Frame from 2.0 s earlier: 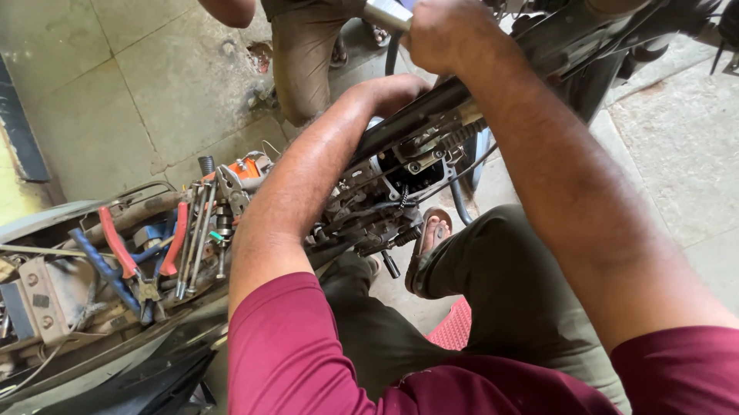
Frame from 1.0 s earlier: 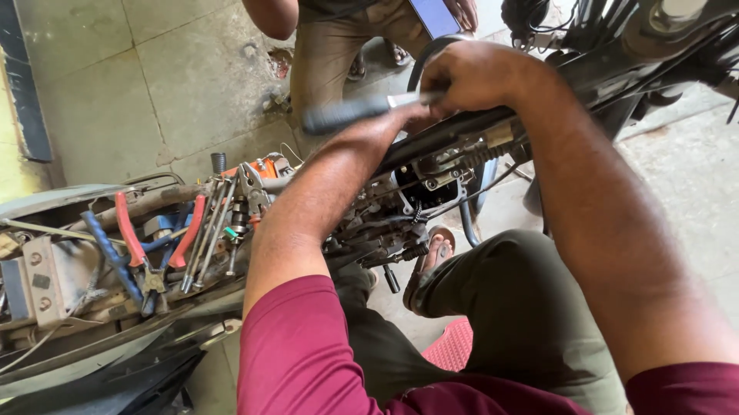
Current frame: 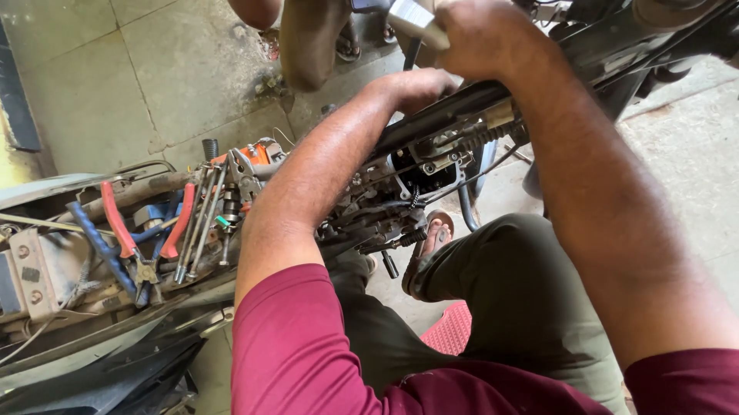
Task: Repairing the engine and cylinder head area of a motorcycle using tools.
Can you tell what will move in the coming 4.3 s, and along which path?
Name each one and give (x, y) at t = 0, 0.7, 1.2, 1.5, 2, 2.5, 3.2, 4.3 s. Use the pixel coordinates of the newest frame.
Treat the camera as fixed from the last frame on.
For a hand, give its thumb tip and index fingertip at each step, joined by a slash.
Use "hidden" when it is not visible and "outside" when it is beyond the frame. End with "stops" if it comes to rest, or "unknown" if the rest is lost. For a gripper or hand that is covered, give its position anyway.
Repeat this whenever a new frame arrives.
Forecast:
ratchet wrench with dark grey grip: (416, 22) (404, 41) (418, 10) (436, 11) (411, 66) (414, 87) (419, 26) (404, 37)
left hand: (453, 111)/(458, 112) (455, 101)/(461, 102) (461, 101)/(465, 112) (462, 104)/(470, 109) (460, 96)/(464, 106) (446, 93)/(452, 99) (461, 101)/(462, 110) (461, 95)/(464, 100)
right hand: (448, 62)/(440, 35) (441, 69)/(437, 51) (452, 59)/(444, 40) (438, 39)/(455, 35) (442, 82)/(431, 53) (434, 89)/(432, 61) (427, 60)/(447, 39) (437, 61)/(433, 34)

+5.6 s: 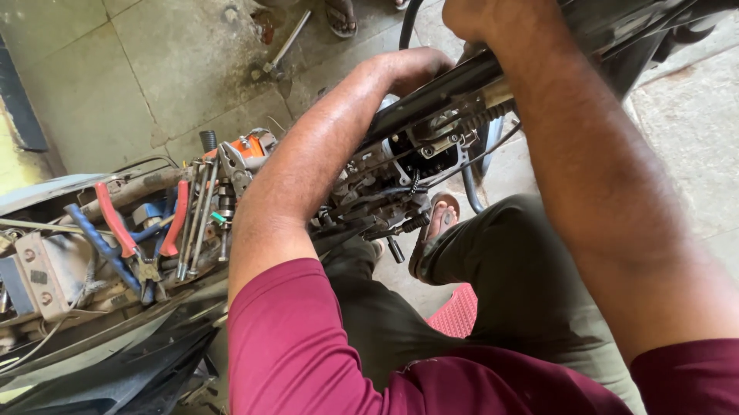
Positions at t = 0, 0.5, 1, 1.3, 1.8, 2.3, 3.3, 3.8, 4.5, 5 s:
ratchet wrench with dark grey grip: hidden hidden hidden (395, 17) (386, 47) (387, 42) (415, 5) (415, 6) hidden hidden
left hand: (453, 81)/(456, 93) (452, 95)/(456, 97) (453, 94)/(457, 96) (450, 81)/(457, 75) (451, 71)/(453, 80) (443, 71)/(433, 87) (453, 78)/(460, 87) (453, 76)/(461, 84) (451, 92)/(456, 89) (453, 84)/(462, 81)
right hand: (423, 28)/(438, 14) (439, 7)/(456, 18) (426, 11)/(436, 4) (419, 41)/(421, 20) (420, 64)/(417, 41) (416, 58)/(422, 40) (426, 23)/(434, 15) (417, 38)/(428, 22) (416, 51)/(426, 34) (422, 11)/(440, 6)

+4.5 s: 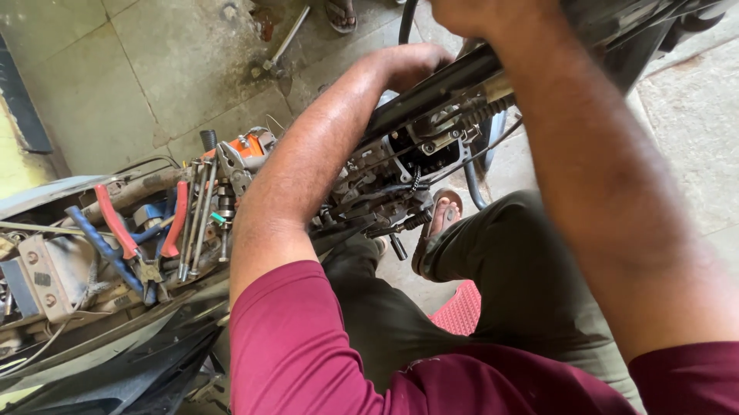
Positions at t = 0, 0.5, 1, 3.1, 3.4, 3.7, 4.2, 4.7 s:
left hand: (450, 89)/(456, 86) (453, 81)/(462, 78) (458, 70)/(465, 75) (438, 93)/(451, 84) (446, 80)/(456, 76) (454, 65)/(465, 72) (455, 64)/(460, 82) (459, 65)/(467, 78)
right hand: (415, 47)/(425, 29) (421, 6)/(440, 0) (411, 37)/(417, 4) unknown

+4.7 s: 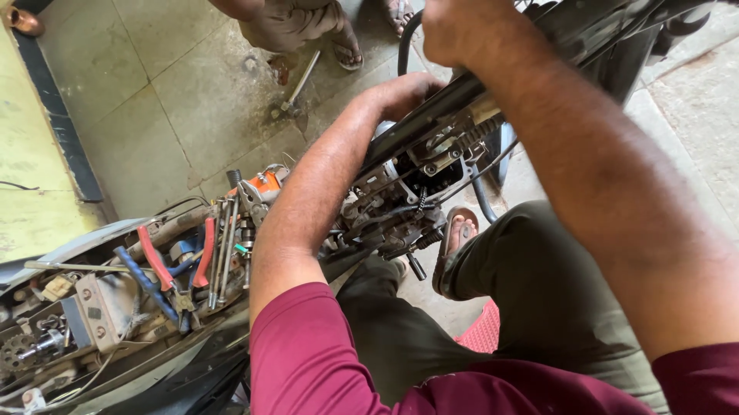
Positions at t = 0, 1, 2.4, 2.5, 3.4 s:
ratchet wrench with dark grey grip: hidden (386, 16) (376, 58) (389, 16) (369, 55)
left hand: (448, 93)/(459, 103) (443, 95)/(455, 101) (413, 95)/(436, 90) (445, 96)/(457, 98) (447, 93)/(455, 104)
right hand: (439, 39)/(444, 24) (402, 45)/(417, 31) (402, 73)/(406, 52) (415, 47)/(421, 33) (402, 74)/(411, 58)

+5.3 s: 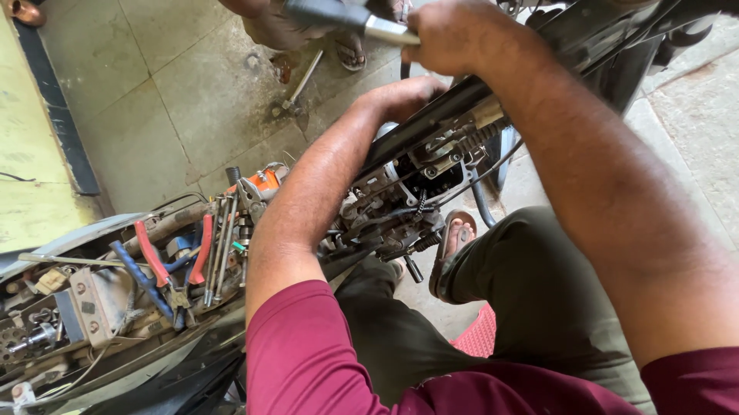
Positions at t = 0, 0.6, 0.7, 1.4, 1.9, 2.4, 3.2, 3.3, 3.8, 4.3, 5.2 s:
ratchet wrench with dark grey grip: (388, 31) (407, 8) hidden hidden hidden (398, 20) (390, 25) (389, 25) (385, 28) (376, 26) (370, 31)
left hand: (450, 107)/(459, 107) (454, 110)/(462, 112) (453, 107)/(460, 113) (449, 105)/(458, 113) (448, 115)/(455, 114) (449, 103)/(456, 112) (446, 114)/(455, 108) (447, 111)/(456, 108) (448, 94)/(455, 104) (434, 112)/(436, 117) (437, 114)/(442, 114)
right hand: (408, 58)/(418, 37) (421, 46)/(435, 29) (447, 36)/(453, 23) (430, 41)/(448, 26) (425, 39)/(448, 31) (400, 49)/(430, 23) (427, 41)/(446, 32) (437, 42)/(445, 32) (403, 61)/(419, 36) (418, 52)/(403, 28) (417, 51)/(404, 33)

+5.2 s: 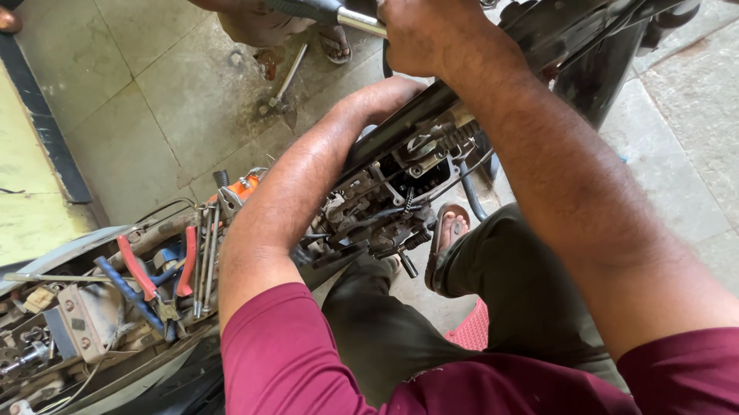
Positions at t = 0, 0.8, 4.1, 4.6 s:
left hand: (431, 107)/(436, 107) (426, 110)/(428, 111) (438, 90)/(446, 90) (439, 98)/(448, 86)

